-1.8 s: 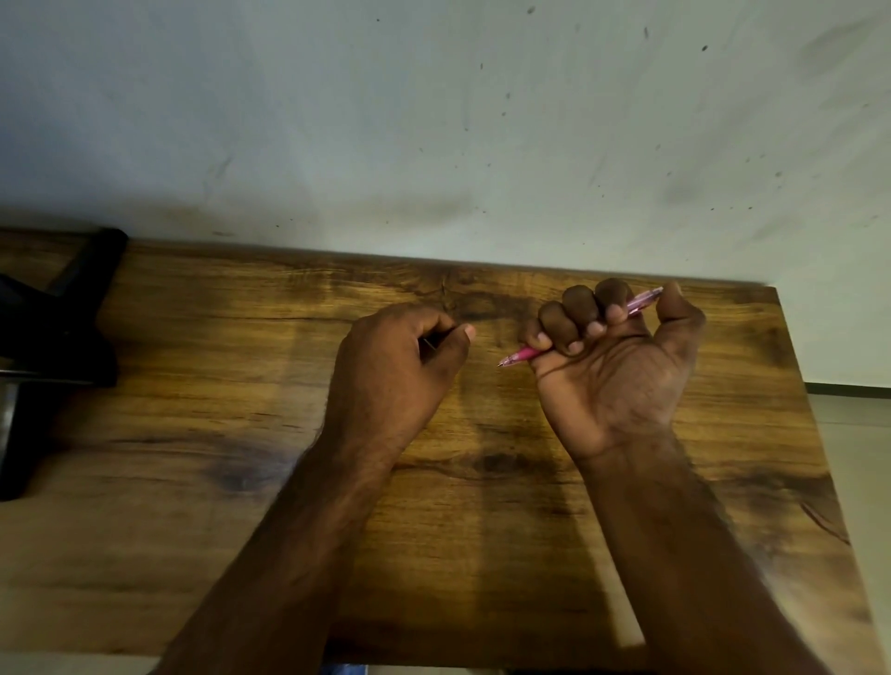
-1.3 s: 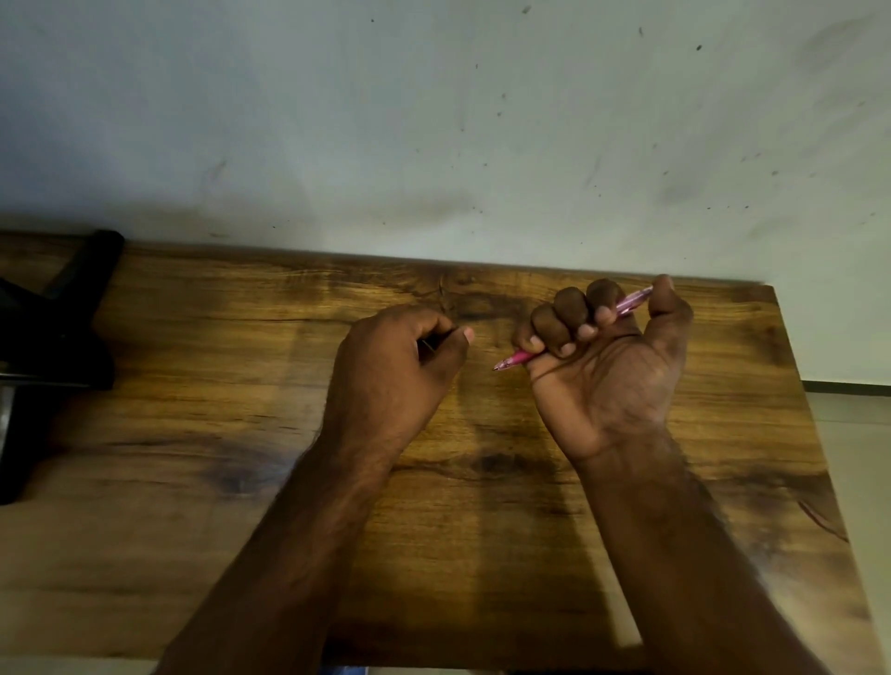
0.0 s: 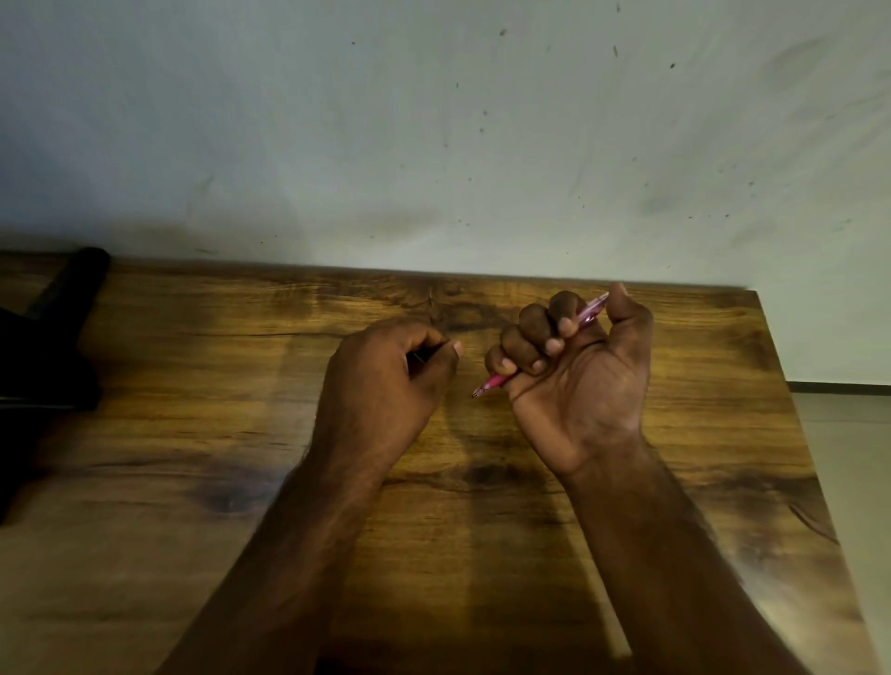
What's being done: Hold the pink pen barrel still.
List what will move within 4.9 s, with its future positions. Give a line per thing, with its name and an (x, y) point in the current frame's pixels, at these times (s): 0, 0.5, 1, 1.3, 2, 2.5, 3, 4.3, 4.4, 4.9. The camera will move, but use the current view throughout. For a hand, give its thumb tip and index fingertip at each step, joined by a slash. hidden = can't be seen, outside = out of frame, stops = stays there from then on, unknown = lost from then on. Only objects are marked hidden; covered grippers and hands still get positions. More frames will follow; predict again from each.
right hand: (607, 283)/(564, 333) (600, 285)/(558, 330) (606, 284)/(561, 329) (606, 282)/(558, 328) (626, 279)/(560, 330) (613, 284)/(562, 335) (623, 282)/(567, 335) (622, 286)/(570, 341) (633, 285)/(572, 341) (614, 289)/(569, 343)

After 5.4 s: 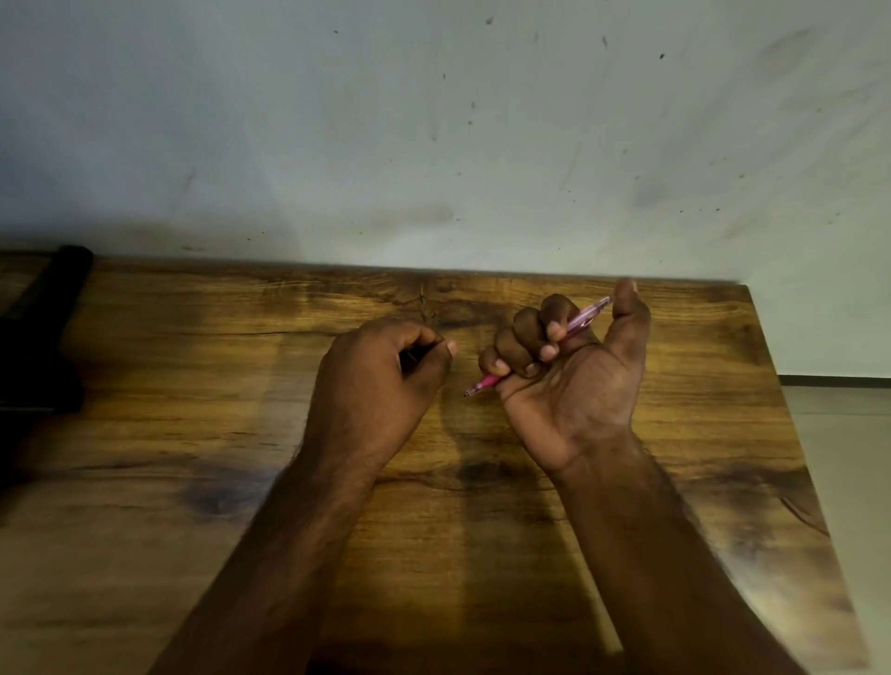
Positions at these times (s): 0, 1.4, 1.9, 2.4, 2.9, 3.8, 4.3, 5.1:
right hand: (610, 281)/(554, 338) (590, 287)/(549, 340) (594, 283)/(549, 343) (604, 280)/(551, 348) (594, 282)/(551, 350) (612, 278)/(553, 352) (603, 276)/(551, 353) (616, 279)/(552, 358)

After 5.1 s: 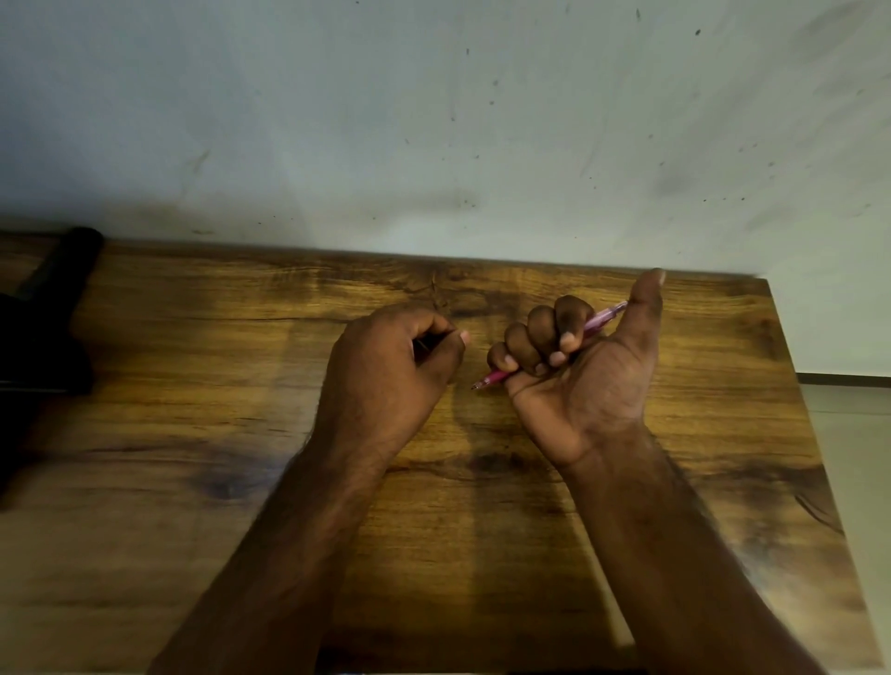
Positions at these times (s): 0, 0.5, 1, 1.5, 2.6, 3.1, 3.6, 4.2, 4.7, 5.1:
right hand: (637, 269)/(570, 348) (630, 268)/(575, 345) (626, 265)/(571, 342) (620, 264)/(568, 341) (614, 270)/(567, 337) (618, 279)/(570, 333) (620, 283)/(569, 328) (619, 281)/(562, 315) (622, 276)/(558, 307) (624, 277)/(562, 306)

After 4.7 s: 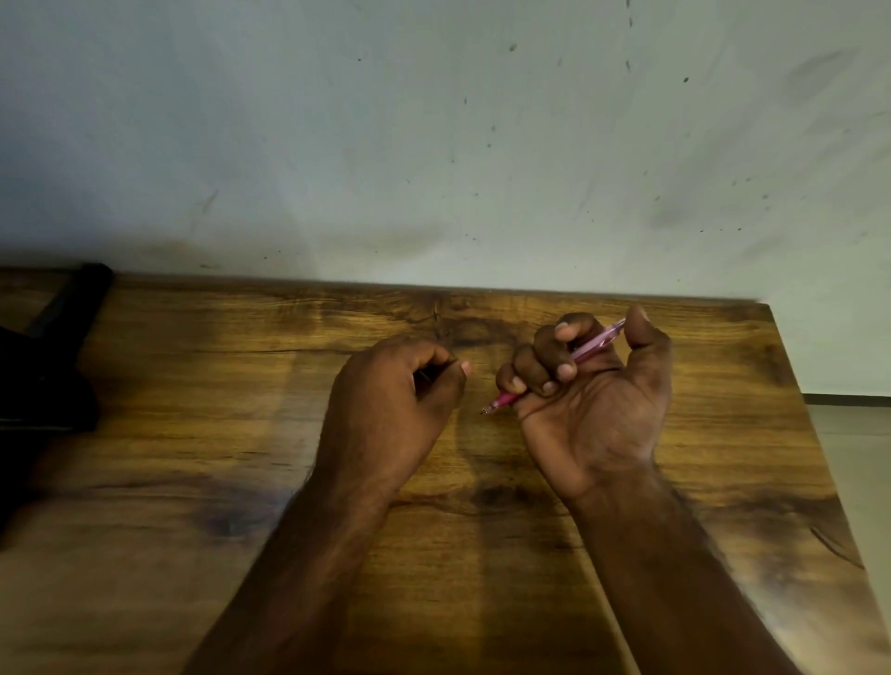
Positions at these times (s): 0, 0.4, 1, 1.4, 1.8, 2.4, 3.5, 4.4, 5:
right hand: (622, 308)/(559, 340) (624, 308)/(563, 339) (634, 308)/(571, 336) (638, 310)/(583, 340) (640, 308)/(579, 336) (627, 306)/(570, 341) (605, 307)/(548, 352) (639, 311)/(585, 340) (626, 310)/(569, 330)

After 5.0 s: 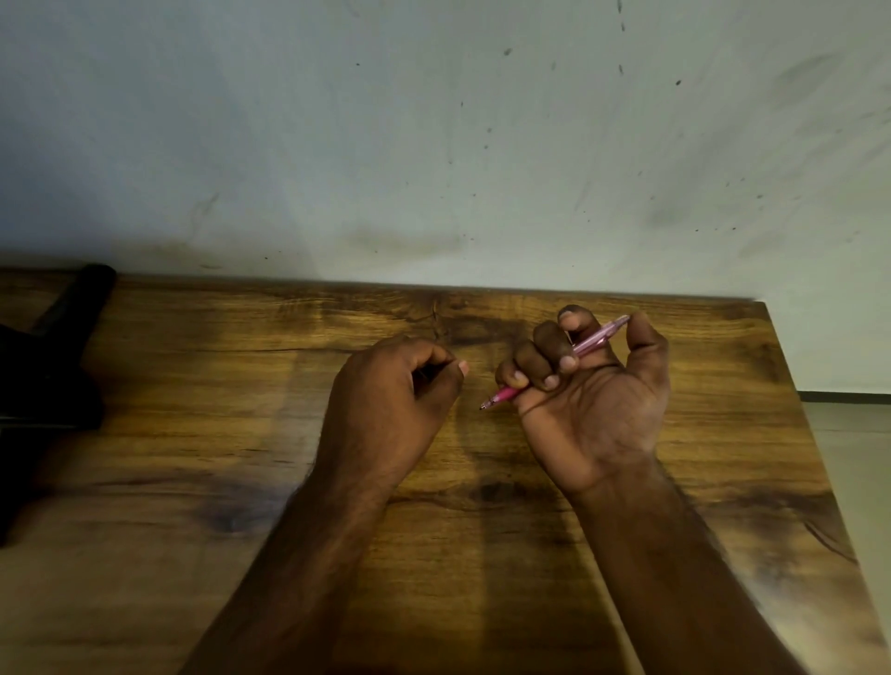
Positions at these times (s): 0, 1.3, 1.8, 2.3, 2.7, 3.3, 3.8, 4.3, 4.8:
left hand: (464, 360)/(461, 368) (464, 361)/(461, 368) (463, 360)/(462, 366) (467, 366)/(462, 365) (472, 398)/(459, 368) (481, 396)/(462, 364) stops
right hand: (622, 308)/(565, 328) (634, 310)/(577, 325) (629, 314)/(580, 329) (635, 312)/(585, 325) (645, 314)/(590, 322) (650, 316)/(603, 335) (645, 320)/(610, 345) (642, 316)/(604, 345) (640, 311)/(597, 342)

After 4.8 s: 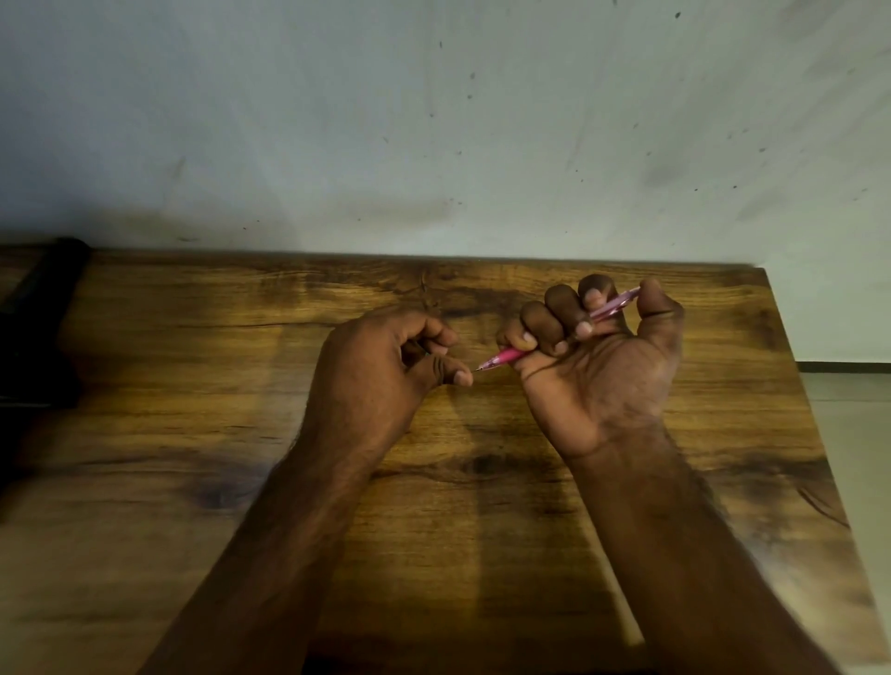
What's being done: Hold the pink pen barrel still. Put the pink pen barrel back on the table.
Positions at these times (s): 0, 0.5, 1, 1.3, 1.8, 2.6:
pink pen barrel: (560, 328) (562, 327) (537, 323) (501, 345) (476, 374) (479, 377)
left hand: (472, 367)/(454, 338) (456, 356)/(451, 334) (419, 352)/(439, 325) (439, 365)/(439, 325) (455, 369)/(437, 325) (452, 368)/(434, 324)
right hand: (634, 275)/(589, 307) (638, 275)/(594, 305) (550, 296)/(524, 273) (503, 310)/(510, 285) (467, 343)/(469, 307) (470, 344)/(476, 317)

